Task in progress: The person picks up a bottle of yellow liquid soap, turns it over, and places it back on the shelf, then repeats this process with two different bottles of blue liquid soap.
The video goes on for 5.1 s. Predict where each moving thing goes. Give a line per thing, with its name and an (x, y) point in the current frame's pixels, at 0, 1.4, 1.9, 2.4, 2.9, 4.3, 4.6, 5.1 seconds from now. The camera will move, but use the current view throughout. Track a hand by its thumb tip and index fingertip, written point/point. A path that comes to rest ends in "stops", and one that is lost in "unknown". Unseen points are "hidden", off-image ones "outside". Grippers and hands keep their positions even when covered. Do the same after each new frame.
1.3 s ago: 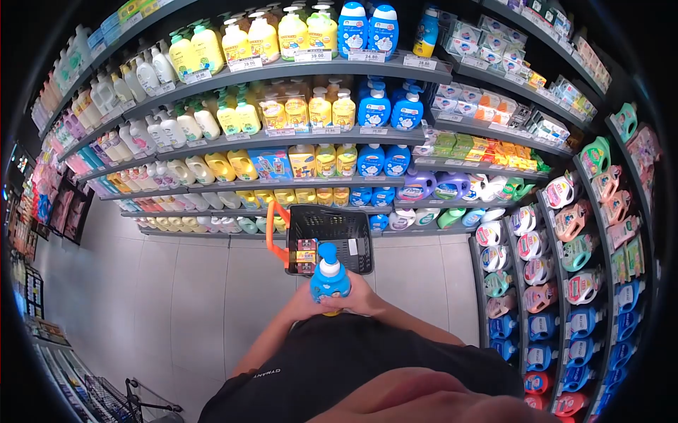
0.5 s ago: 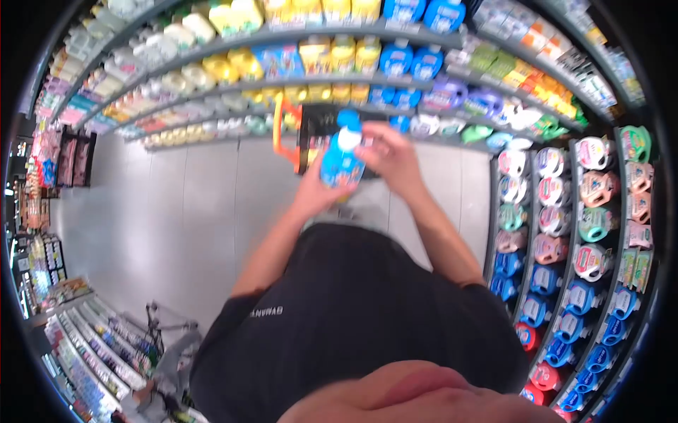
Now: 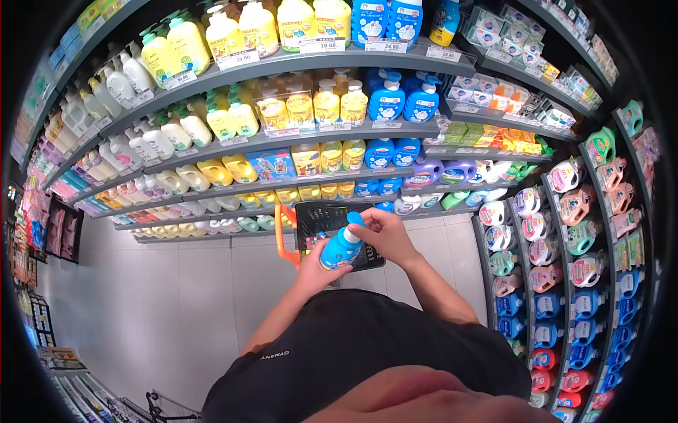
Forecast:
blue and yellow pump soap bottle: (341, 249) (337, 195) (371, 184) (365, 176) (471, 44) (448, 29) stops
left hand: (350, 270)/(334, 243) (347, 217)/(330, 192) (372, 219)/(355, 175) (366, 205)/(344, 159) (350, 201)/(340, 166) (346, 207)/(343, 181) (346, 211)/(343, 184) (338, 219)/(339, 201)
right hand: (351, 228)/(356, 226) (341, 176)/(346, 165) (383, 160)/(379, 142) (360, 178)/(361, 161) (460, 50)/(475, 38) (447, 26)/(449, 20) (444, 25)/(443, 22) (486, 70)/(463, 51)

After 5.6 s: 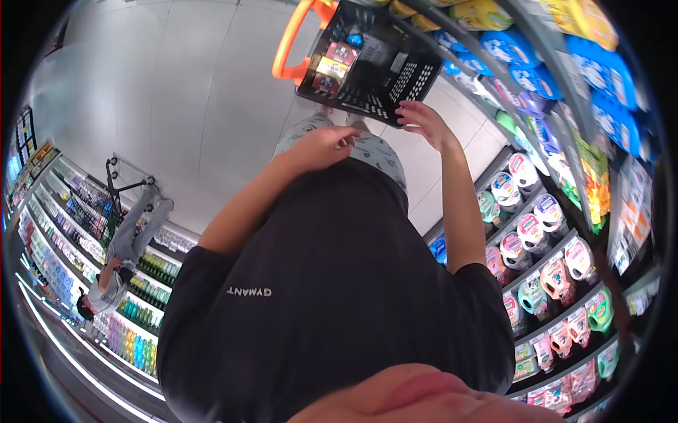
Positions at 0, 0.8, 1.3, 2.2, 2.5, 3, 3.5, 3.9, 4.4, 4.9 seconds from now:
blue and yellow pump soap bottle: (368, 48) (369, 46) (370, 45) (389, 138) (378, 143) (407, 138) (459, 172) (483, 173) (469, 181) (452, 197)
left hand: (349, 148)/(356, 136) (347, 128)/(352, 124) (343, 125)/(347, 120) (354, 143)/(363, 114) (377, 168)/(399, 135) (414, 217)/(435, 165) (447, 252)/(486, 203) (487, 269)/(521, 221) (470, 263)/(500, 219) (433, 269)/(474, 234)
right hand: (405, 113)/(401, 106) (354, 41)/(361, 36) (365, 49)/(370, 43) (390, 150)/(401, 135) (396, 203)/(410, 170) (413, 227)/(447, 174) (438, 275)/(483, 207) (472, 271)/(509, 214) (464, 268)/(491, 213) (455, 287)/(471, 236)

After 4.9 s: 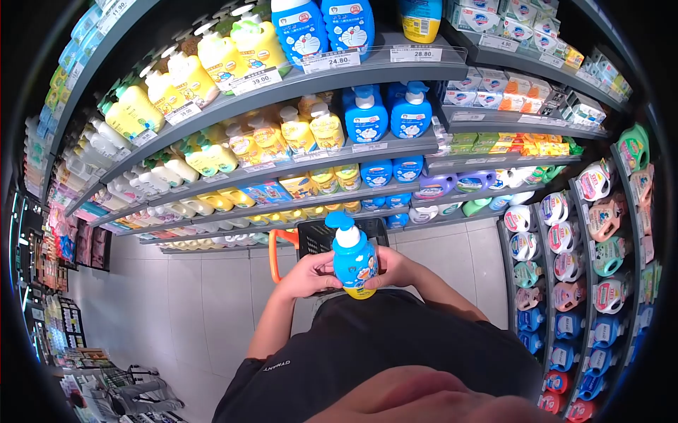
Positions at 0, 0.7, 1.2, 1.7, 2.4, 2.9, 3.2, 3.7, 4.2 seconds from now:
blue and yellow pump soap bottle: (355, 262) (351, 258) (351, 250) (355, 242) (362, 229) (353, 251) (358, 236) (446, 17) (436, 14)
left hand: (340, 288)/(349, 257) (364, 291)/(360, 243) (358, 269)/(349, 233) (352, 254)/(345, 226) (345, 250)/(342, 225) (356, 265)/(343, 226) (348, 256)/(340, 224) (332, 260)/(336, 250) (331, 265)/(337, 261)
right hand: (366, 289)/(350, 260) (363, 278)/(358, 228) (357, 286)/(347, 248) (360, 264)/(355, 236) (371, 253)/(361, 223) (354, 280)/(340, 247) (356, 265)/(354, 221) (438, 43)/(454, 11) (435, 33)/(439, 3)

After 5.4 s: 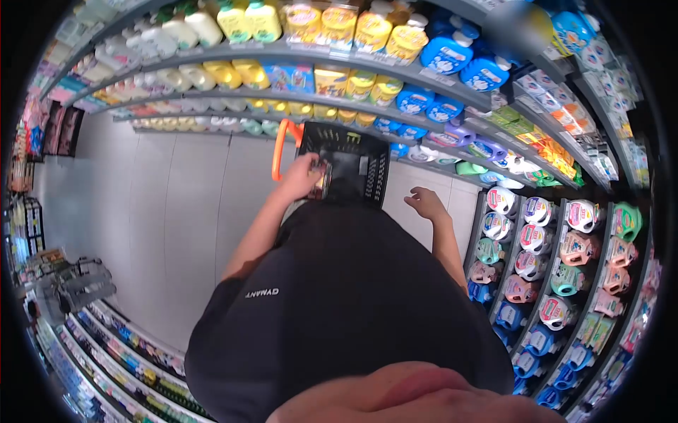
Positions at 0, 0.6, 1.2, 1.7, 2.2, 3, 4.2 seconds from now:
black shopping basket with orange handle: (343, 165) (336, 165) (342, 166) (363, 174) (386, 181) (424, 194) (469, 201)
left hand: (319, 171)/(315, 158) (280, 170)/(271, 149) (286, 170)/(281, 149) (306, 174)/(301, 150) (335, 176)/(330, 155) (395, 192)/(386, 169) (450, 193)/(443, 190)
right hand: (408, 195)/(414, 190) (396, 262)/(397, 265) (390, 273)/(390, 274) (401, 275)/(399, 277) (411, 305)/(408, 305) (429, 308)/(425, 309) (496, 273)/(492, 275)

